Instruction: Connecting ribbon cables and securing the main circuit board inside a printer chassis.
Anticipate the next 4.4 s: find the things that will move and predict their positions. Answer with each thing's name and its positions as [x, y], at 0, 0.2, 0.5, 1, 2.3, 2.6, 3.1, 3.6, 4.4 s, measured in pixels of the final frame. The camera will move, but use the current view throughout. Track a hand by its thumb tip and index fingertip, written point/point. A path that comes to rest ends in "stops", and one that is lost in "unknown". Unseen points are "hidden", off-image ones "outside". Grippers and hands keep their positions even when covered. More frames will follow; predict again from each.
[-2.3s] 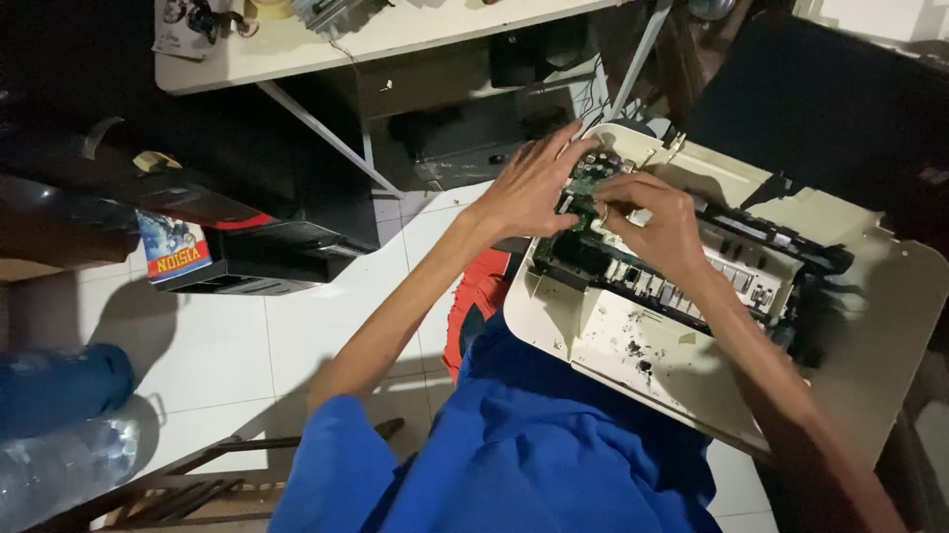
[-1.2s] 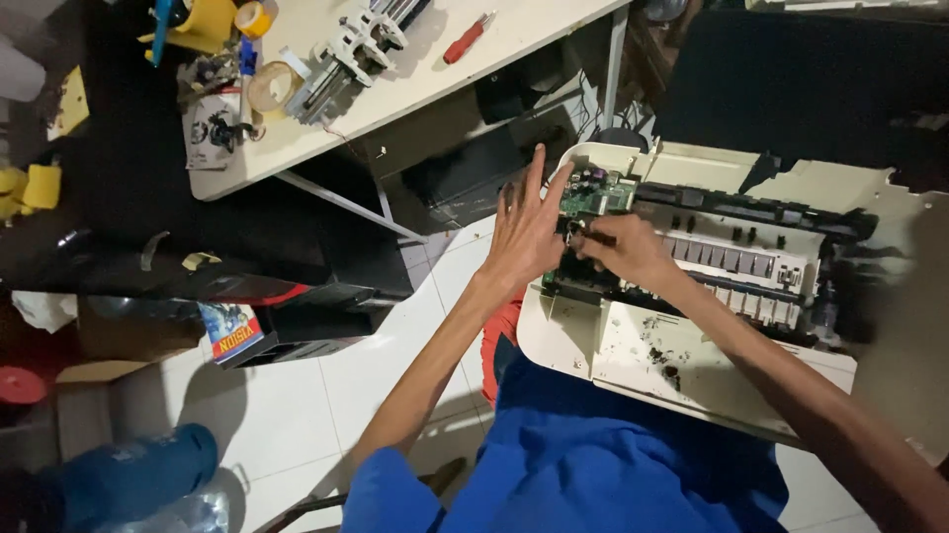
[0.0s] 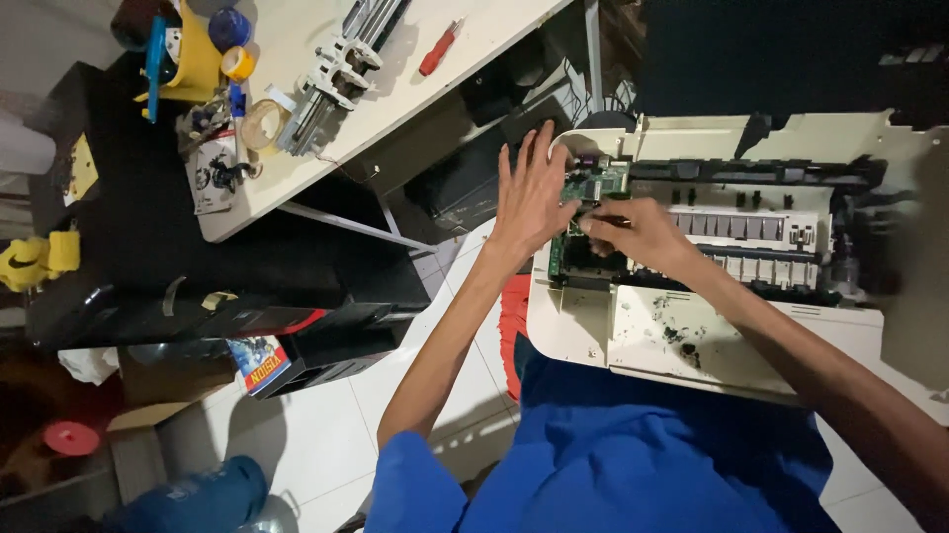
left hand: [578, 201]/[564, 160] [577, 202]/[568, 158] [576, 204]/[565, 155] [562, 197]/[562, 161] [558, 165]/[572, 159] stops
right hand: [588, 225]/[588, 223] [599, 222]/[594, 214] [592, 236]/[590, 226] [591, 220]/[596, 214] [582, 202]/[591, 201] [578, 206]/[590, 201] [589, 204]/[600, 197] [586, 207]/[599, 200] [584, 212]/[583, 208]

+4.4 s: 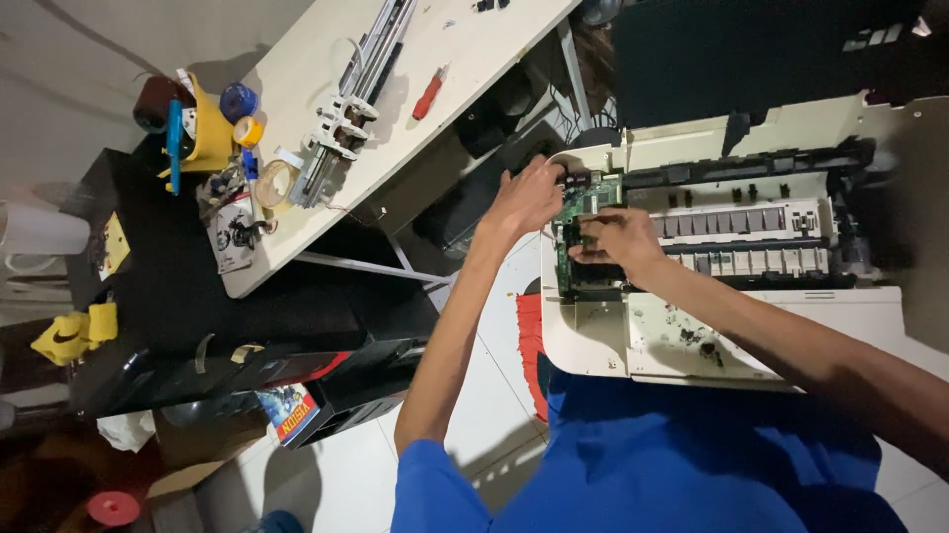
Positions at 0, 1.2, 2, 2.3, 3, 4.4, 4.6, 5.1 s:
white ribbon cable: [581, 221] [597, 225] [607, 227] [607, 227] [602, 223] [589, 221] [587, 221] [579, 230]
left hand: [555, 190]/[563, 170] [559, 207]/[560, 183] [582, 253]/[586, 241] [583, 240]/[579, 237] [583, 208]/[577, 206] [551, 189]/[560, 176] [555, 180]/[561, 174] [560, 188]/[560, 179]
right hand: [582, 226]/[581, 221] [603, 231]/[599, 226] [619, 234]/[621, 237] [620, 229]/[624, 227] [612, 231]/[608, 231] [594, 223]/[592, 219] [594, 219]/[599, 213] [578, 232]/[581, 228]

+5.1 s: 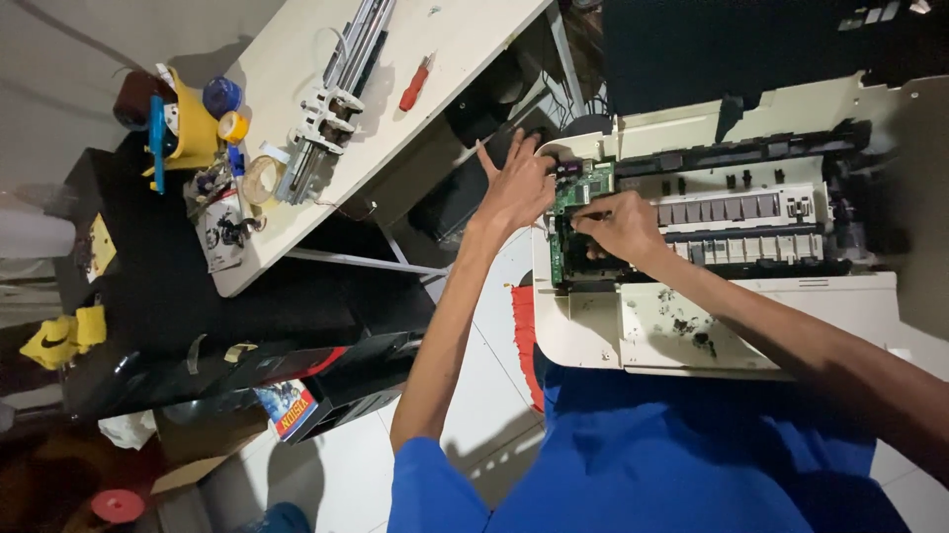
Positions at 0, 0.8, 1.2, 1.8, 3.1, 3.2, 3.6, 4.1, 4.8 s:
left hand: [555, 176]/[555, 167] [544, 176]/[555, 167] [539, 174]/[554, 164] [549, 158]/[550, 165] [551, 157]/[551, 162] [550, 160]/[551, 164] [548, 165]/[551, 164] [546, 177]/[545, 173] [544, 176]/[549, 171]

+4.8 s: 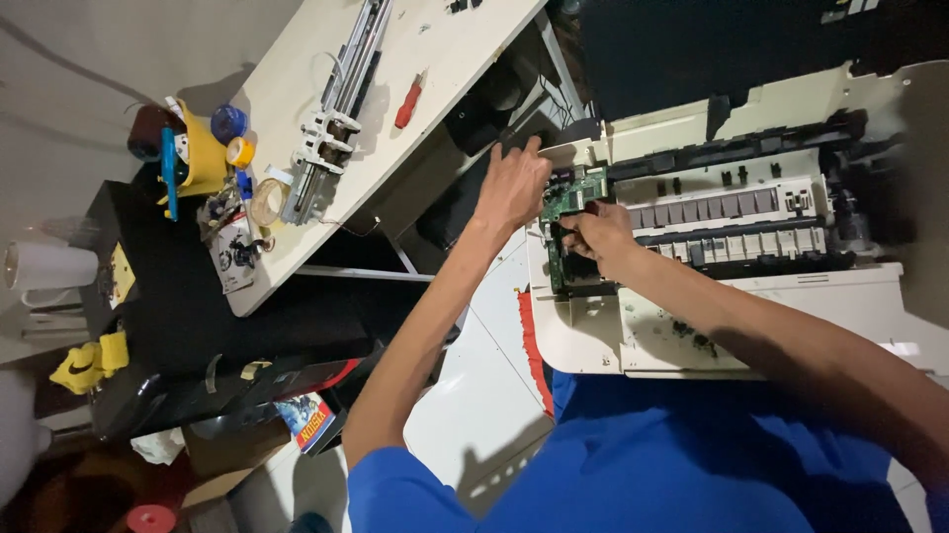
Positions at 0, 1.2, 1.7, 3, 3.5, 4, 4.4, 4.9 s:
left hand: [534, 183]/[539, 178] [540, 177]/[545, 162] [541, 172]/[540, 158] [531, 190]/[522, 185] [536, 186]/[526, 176] stops
right hand: [570, 218]/[567, 219] [572, 219]/[570, 213] [574, 220]/[572, 217] [548, 185]/[542, 173] [543, 181]/[534, 174] [545, 182]/[539, 180] [529, 187]/[527, 181] [541, 176]/[539, 170]

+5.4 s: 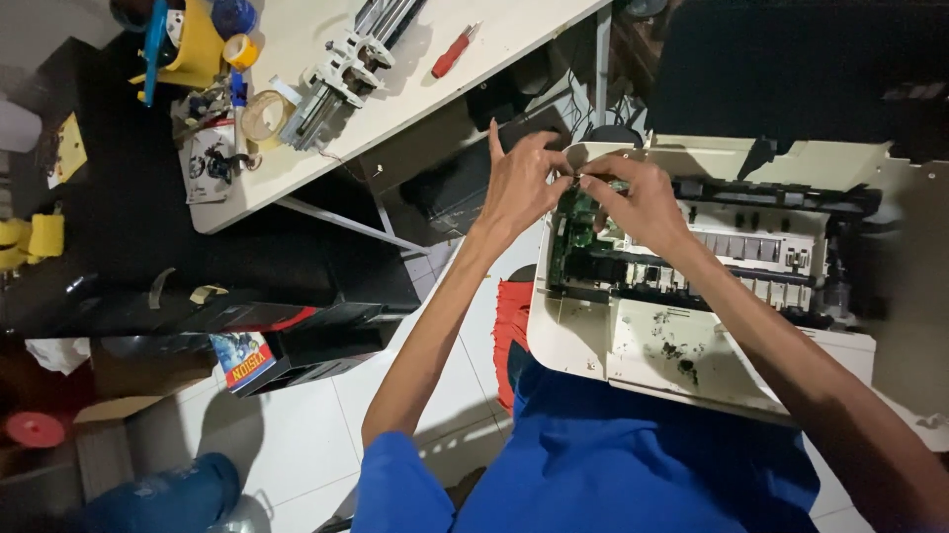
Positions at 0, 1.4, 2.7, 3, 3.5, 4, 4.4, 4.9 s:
open cream printer chassis: [706, 275] [706, 275] [706, 275] [706, 275] [706, 275] [706, 275] [715, 307] [718, 318]
thin wire with small white connector: [577, 175] [559, 170] [564, 190] [570, 186] [570, 186] [560, 195] [562, 207] [570, 214]
left hand: [569, 178]/[569, 177] [558, 194]/[564, 157] [552, 202]/[568, 183] [561, 191]/[574, 178] [564, 190]/[569, 179] [555, 203]/[560, 191] [554, 220]/[562, 206] [565, 222]/[568, 213]
right hand: [584, 178]/[579, 165] [577, 180]/[578, 176] [582, 189]/[589, 192] [578, 192]/[574, 186] [625, 195]/[619, 184] [677, 149]/[698, 108] [889, 142]/[880, 177] [887, 195]/[874, 184]

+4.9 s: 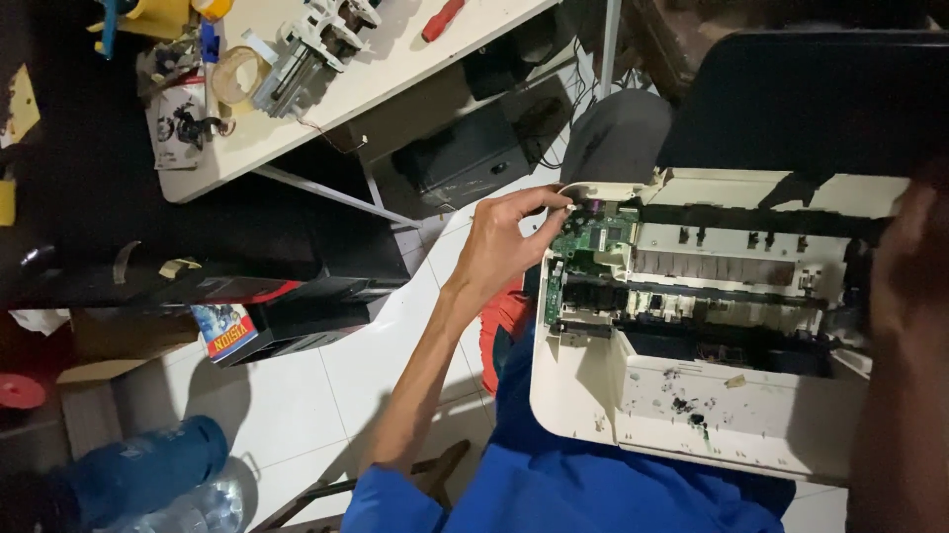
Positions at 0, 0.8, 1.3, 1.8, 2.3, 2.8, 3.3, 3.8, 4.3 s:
thin wire with small white connector: [571, 206] [566, 198] [564, 194] [557, 185] [572, 181] [578, 185] [578, 184] [576, 187] [570, 187]
left hand: [565, 215]/[569, 205] [561, 202]/[572, 199] [563, 198]/[574, 187] [557, 193]/[575, 184] [564, 187]/[573, 180] [568, 187]/[578, 179] [570, 188]/[575, 178] [568, 197]/[573, 181] [560, 189]/[574, 178]
right hand: [913, 202]/[899, 187] [659, 222]/[665, 212] [616, 222]/[612, 215] [577, 199]/[575, 197] [583, 193]/[581, 186] [609, 199]/[604, 191] [620, 204]/[614, 199] [602, 200]/[598, 191] [587, 199]/[581, 192]

